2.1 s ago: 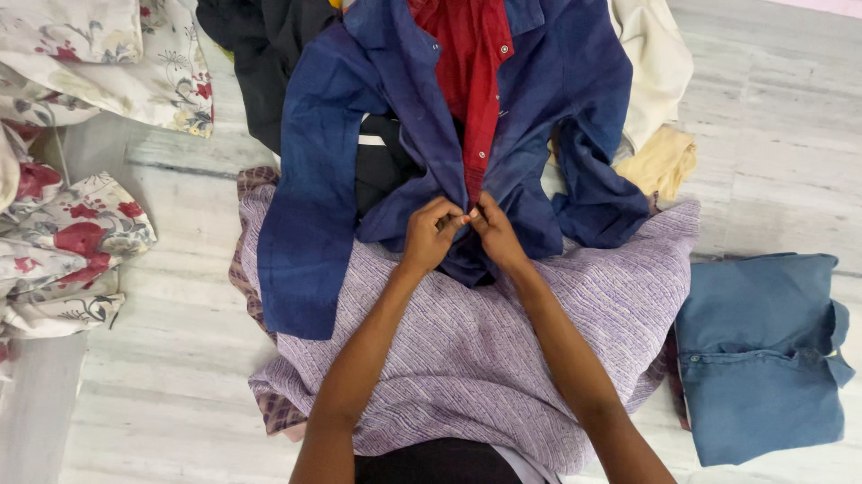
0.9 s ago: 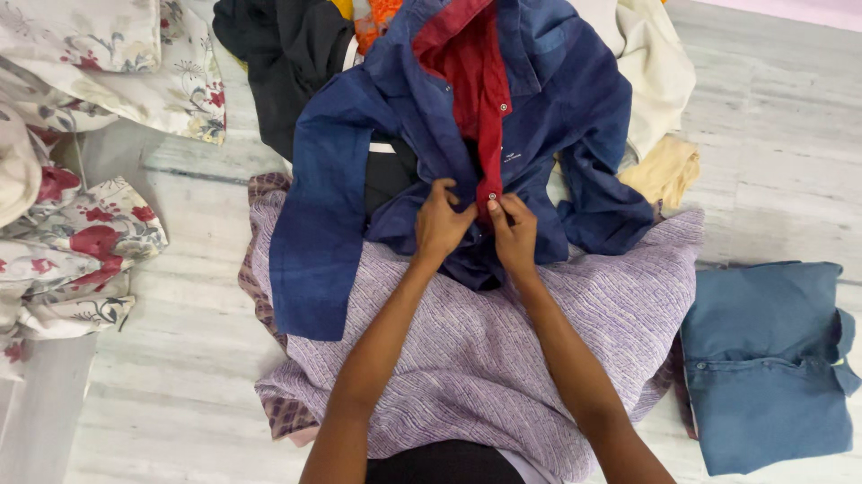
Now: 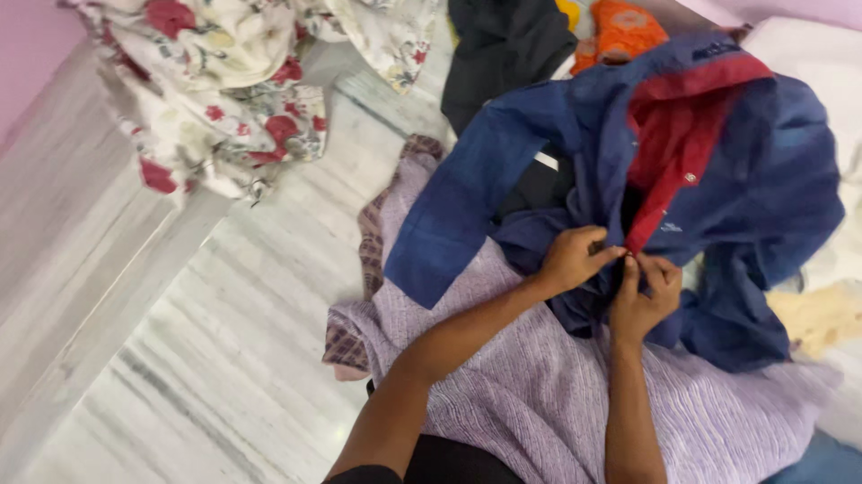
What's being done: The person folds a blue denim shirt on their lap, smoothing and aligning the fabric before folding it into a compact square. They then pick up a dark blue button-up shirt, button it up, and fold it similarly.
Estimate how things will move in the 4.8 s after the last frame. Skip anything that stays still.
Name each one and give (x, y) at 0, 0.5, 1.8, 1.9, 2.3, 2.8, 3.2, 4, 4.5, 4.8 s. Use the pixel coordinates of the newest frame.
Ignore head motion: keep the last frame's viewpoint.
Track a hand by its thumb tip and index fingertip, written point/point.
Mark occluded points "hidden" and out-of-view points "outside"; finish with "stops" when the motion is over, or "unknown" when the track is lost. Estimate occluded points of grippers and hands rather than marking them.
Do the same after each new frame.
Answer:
dark blue shirt with red lining: (633, 202) (630, 205) (630, 210) (630, 209) (627, 209) (626, 209) (624, 209) (615, 209) (618, 219) (619, 217)
left hand: (623, 246)/(598, 248) (621, 253)/(606, 256) (624, 258)/(610, 259) (624, 258)/(611, 259) (623, 259)/(616, 258) (617, 260)/(614, 259) (616, 260)/(610, 259) (608, 265)/(606, 260) (599, 274)/(570, 272) (600, 244)/(577, 239)
right hand: (631, 257)/(639, 255) (630, 260)/(641, 260) (635, 262)/(631, 260) (632, 262)/(630, 259) (626, 263)/(623, 257) (616, 263)/(609, 256) (612, 263)/(612, 256) (608, 264)/(610, 257) (620, 263)/(623, 261) (628, 263)/(632, 259)

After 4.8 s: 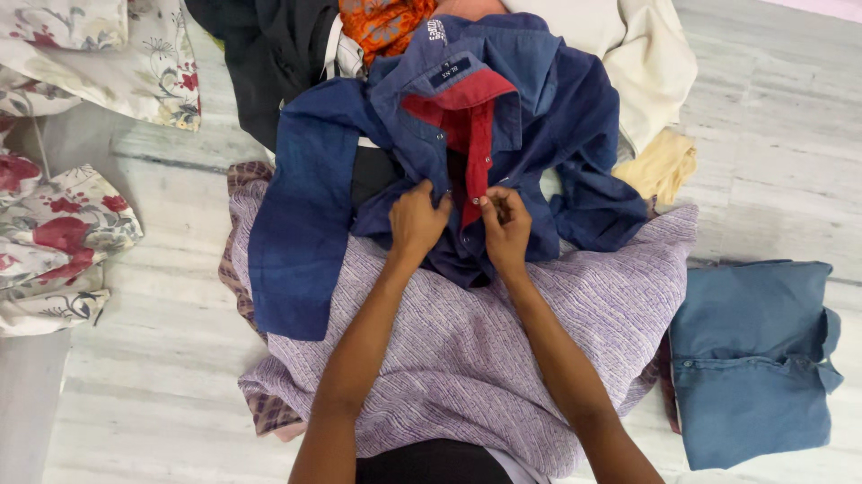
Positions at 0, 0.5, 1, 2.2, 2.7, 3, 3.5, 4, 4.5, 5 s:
dark blue shirt with red lining: (455, 161) (453, 163) (453, 162) (454, 170) (454, 170) (456, 180) (456, 177) (453, 180) stops
left hand: (452, 193)/(432, 198) (460, 204)/(445, 211) (463, 207)/(446, 212) (461, 217)/(450, 217) (461, 215)/(446, 215) (469, 261)/(458, 258) (440, 181)/(459, 155) (438, 177)/(442, 169) (443, 177)/(446, 160) (463, 201)/(477, 187)
right hand: (482, 198)/(485, 193) (473, 204)/(491, 181) (474, 206)/(490, 180) (470, 215)/(466, 209) (468, 211)/(468, 209) (499, 204)/(495, 204) (510, 190)/(499, 189) (493, 193)/(497, 190) stops

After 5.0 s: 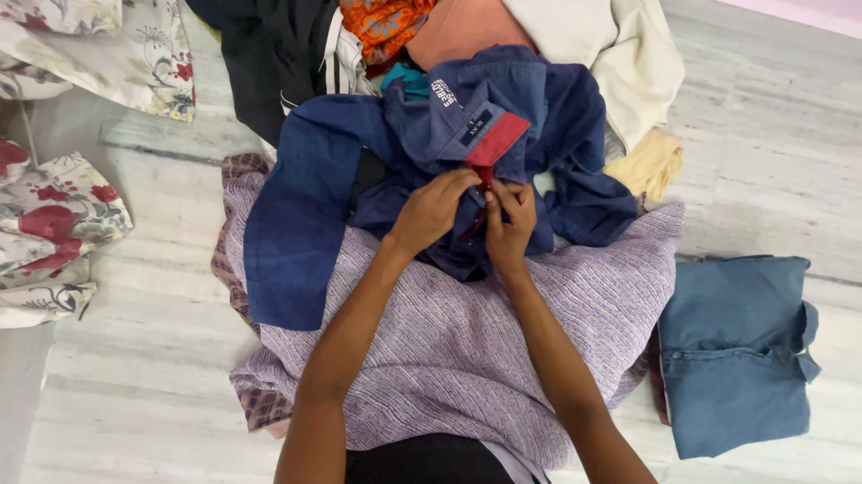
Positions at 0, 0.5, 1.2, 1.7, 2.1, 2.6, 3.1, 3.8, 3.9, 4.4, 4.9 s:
dark blue shirt with red lining: (444, 172) (448, 171) (448, 172) (448, 173) (448, 175) (450, 176) (445, 179) (452, 182) (455, 181) (472, 184) (472, 184)
black garment with white stripes: (272, 59) (272, 59) (272, 59) (272, 59) (272, 59) (272, 59) (272, 59) (272, 59) (272, 59) (272, 59) outside
left hand: (460, 195)/(473, 181) (458, 194)/(458, 189) (463, 198)/(462, 188) (463, 201)/(472, 178) (461, 203)/(481, 179) (466, 206)/(471, 189) (456, 203)/(465, 184) (464, 219)/(463, 199) (464, 216)/(466, 195) (322, 29)/outside (405, 70)/(380, 16)
right hand: (487, 193)/(491, 181) (478, 198)/(479, 187) (479, 198)/(477, 187) (478, 203)/(474, 190) (461, 212)/(473, 194) (469, 213)/(476, 198) (463, 208)/(467, 190) (468, 216)/(470, 194) (468, 215)/(471, 194) (704, 79)/(715, 82) (626, 69)/(678, 42)

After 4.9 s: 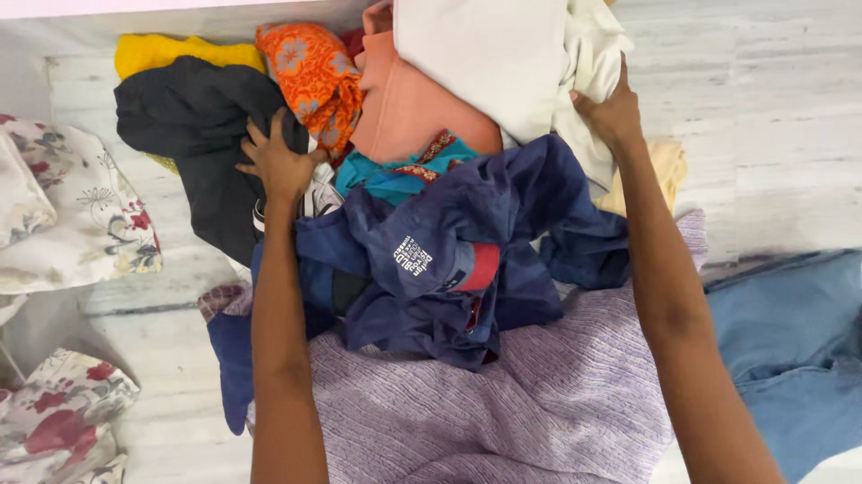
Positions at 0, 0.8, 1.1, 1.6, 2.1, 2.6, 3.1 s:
dark blue shirt with red lining: (438, 262) (438, 262) (438, 262) (438, 262) (438, 262) (382, 261) (363, 245)
black garment with white stripes: (215, 141) (219, 111) (259, 117) (204, 215) outside outside outside
orange patterned cloth: (312, 81) (332, 77) (339, 91) (286, 179) (178, 311) (220, 270) (220, 270)
cream garment: (593, 87) (579, 82) (581, 94) (517, 154) (431, 173) (490, 149) (490, 149)
left hand: (327, 156)/(281, 107) (366, 52)/(325, 16) (383, 64)/(359, 60) (320, 183)/(305, 175) (224, 352)/(176, 321) (407, 303)/(412, 238) (319, 274)/(305, 229)
right hand: (573, 93)/(627, 49) (556, 95)/(605, 47) (564, 101)/(608, 56) (510, 190)/(525, 156) (440, 231)/(444, 195) (671, 387)/(681, 361) (680, 442)/(677, 428)

